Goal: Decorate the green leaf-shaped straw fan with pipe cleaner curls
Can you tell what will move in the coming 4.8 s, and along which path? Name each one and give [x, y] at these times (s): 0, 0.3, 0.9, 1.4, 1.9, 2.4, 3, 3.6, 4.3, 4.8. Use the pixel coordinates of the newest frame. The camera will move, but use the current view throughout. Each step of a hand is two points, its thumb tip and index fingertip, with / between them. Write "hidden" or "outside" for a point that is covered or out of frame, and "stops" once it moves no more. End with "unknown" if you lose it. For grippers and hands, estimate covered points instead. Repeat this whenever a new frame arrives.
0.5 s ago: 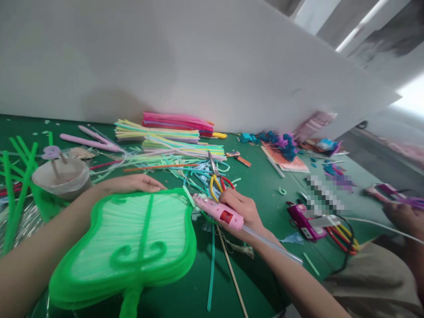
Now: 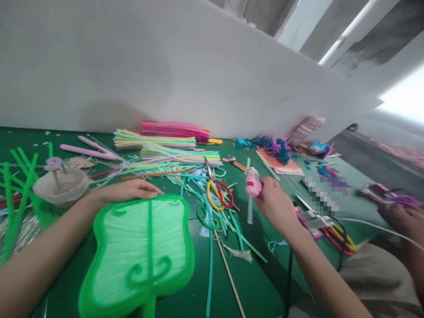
green leaf-shaped fan: [144, 249] [155, 248] [169, 241] [169, 238] [170, 238] [170, 237] [172, 241] [177, 236] stops
pink hot glue gun: [254, 185] [252, 201] stops
left hand: [160, 197]/[166, 198] [165, 190]/[170, 188] [173, 196]/[178, 189] [174, 196]/[178, 191] [174, 197]/[179, 191] [175, 196]/[178, 191] [188, 214]/[177, 193] [163, 181]/[165, 179] [150, 203]/[144, 199] [151, 208]/[145, 204]
right hand: [253, 190]/[257, 188] [246, 202]/[253, 196] [197, 205]/[192, 203] [194, 208]/[190, 202] [192, 210]/[189, 204] [190, 215]/[190, 205] [193, 201]/[191, 208] [195, 202]/[193, 202] [196, 209]/[198, 193] [204, 199]/[198, 194]

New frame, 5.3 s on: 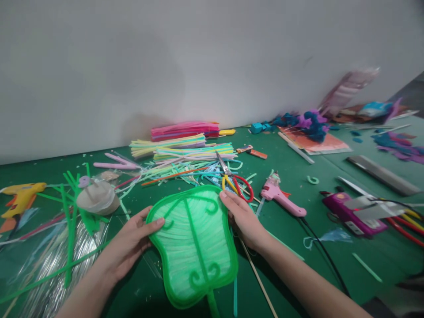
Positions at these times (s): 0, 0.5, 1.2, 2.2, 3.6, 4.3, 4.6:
green leaf-shaped fan: [195, 242] [195, 243] [194, 244] [195, 248] [188, 245] [190, 246] [191, 249]
left hand: [168, 219]/[167, 208] [168, 219]/[166, 210] [166, 220]/[162, 204] [169, 222]/[164, 206] [159, 221]/[154, 204] [168, 224]/[165, 205] [170, 227]/[169, 208]
right hand: [218, 192]/[215, 202] [205, 214]/[208, 195] [210, 213]/[207, 201] [209, 214]/[206, 193] [214, 206]/[208, 201] [206, 221]/[205, 200] [205, 221]/[205, 202]

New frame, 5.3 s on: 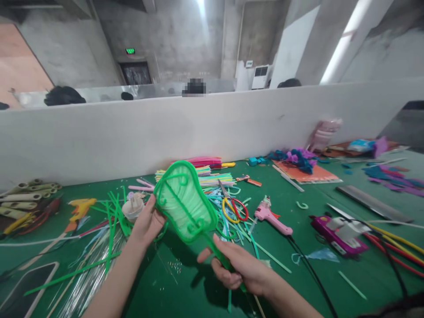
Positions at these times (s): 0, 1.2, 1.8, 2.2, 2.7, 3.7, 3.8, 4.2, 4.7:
green leaf-shaped fan: [185, 203] [188, 197] [192, 202] [191, 205] [191, 206] [203, 237] stops
pink hot glue gun: [270, 217] [270, 217] [270, 217] [270, 217] [270, 217] [270, 217] [270, 217] [269, 215] [282, 211]
left hand: [157, 195]/[162, 192] [145, 209]/[164, 203] [157, 211]/[170, 207] [195, 237]/[190, 225] [192, 236]/[189, 232] [180, 239]/[178, 229] [181, 249]/[182, 238] [181, 254]/[184, 238] [177, 251]/[183, 247]
right hand: [212, 234]/[202, 259] [210, 229]/[206, 241] [205, 238]/[202, 247] [200, 242]/[196, 257] [198, 246]/[191, 260] [239, 245]/[238, 247] [250, 236]/[250, 234] [271, 224]/[272, 217] [277, 220]/[283, 213]

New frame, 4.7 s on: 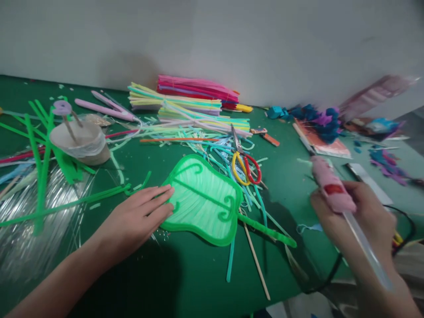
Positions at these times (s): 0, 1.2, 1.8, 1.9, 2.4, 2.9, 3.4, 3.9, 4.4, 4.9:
pink hot glue gun: [331, 185] [233, 258] [217, 249] [217, 248] [215, 244] [212, 255] [208, 267] [210, 267] [205, 262] [204, 259]
left hand: [163, 214]/[172, 208] [153, 219]/[166, 190] [167, 216]/[179, 205] [167, 215]/[179, 208] [166, 212]/[176, 209] [168, 213]/[177, 209] [170, 211]/[176, 207] stops
right hand: [315, 194]/[326, 187] [226, 248]/[229, 248] [219, 233]/[220, 238] stops

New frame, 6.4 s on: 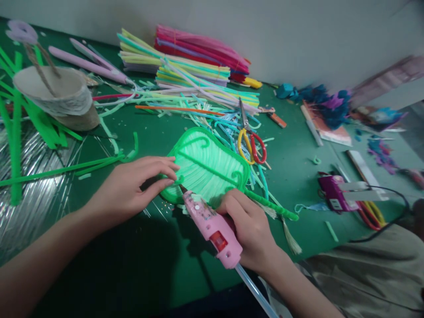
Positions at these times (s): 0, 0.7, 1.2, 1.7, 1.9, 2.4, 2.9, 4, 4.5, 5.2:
green leaf-shaped fan: [207, 170] [208, 170] [207, 169] [208, 169] [207, 169] [206, 172] [208, 173] [217, 95] hidden [274, 139]
pink hot glue gun: [213, 229] [215, 226] [218, 222] [219, 218] [220, 215] [321, 184] [298, 174] [299, 189] stops
left hand: [173, 182]/[175, 181] [173, 183]/[175, 182] [172, 183]/[175, 183] [172, 183]/[175, 183] [172, 183]/[176, 183] [171, 183]/[176, 183] [170, 182]/[177, 184] [203, 85]/[173, 63] unknown
right hand: [215, 216]/[221, 227] [216, 214]/[225, 224] [218, 215]/[228, 223] [212, 214]/[227, 217] [213, 213]/[227, 215] [273, 179]/[270, 182] [292, 180]/[304, 177] [235, 167]/[241, 174] unknown

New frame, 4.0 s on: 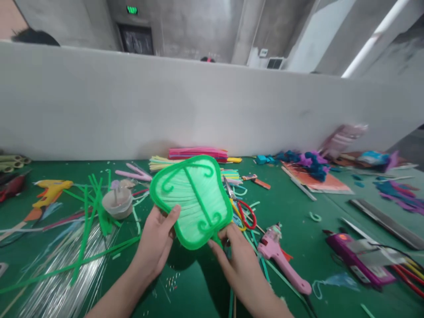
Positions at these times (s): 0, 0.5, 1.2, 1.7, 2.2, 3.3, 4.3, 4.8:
green leaf-shaped fan: [193, 200] [208, 215] [212, 229] [214, 225] [219, 224] [204, 214] [198, 198] [200, 202]
left hand: [182, 205]/[173, 188] [193, 191]/[189, 171] [197, 204]/[191, 177] [197, 203]/[192, 176] [205, 206]/[199, 181] [194, 188]/[190, 184] [181, 178]/[168, 169] [175, 174]/[173, 171]
right hand: [213, 241]/[217, 246] [237, 171]/[231, 167] [214, 187]/[208, 178] [210, 184]/[210, 181] [208, 186]/[206, 182] [224, 154]/[217, 154] [237, 174]/[229, 168] [227, 182]/[229, 170]

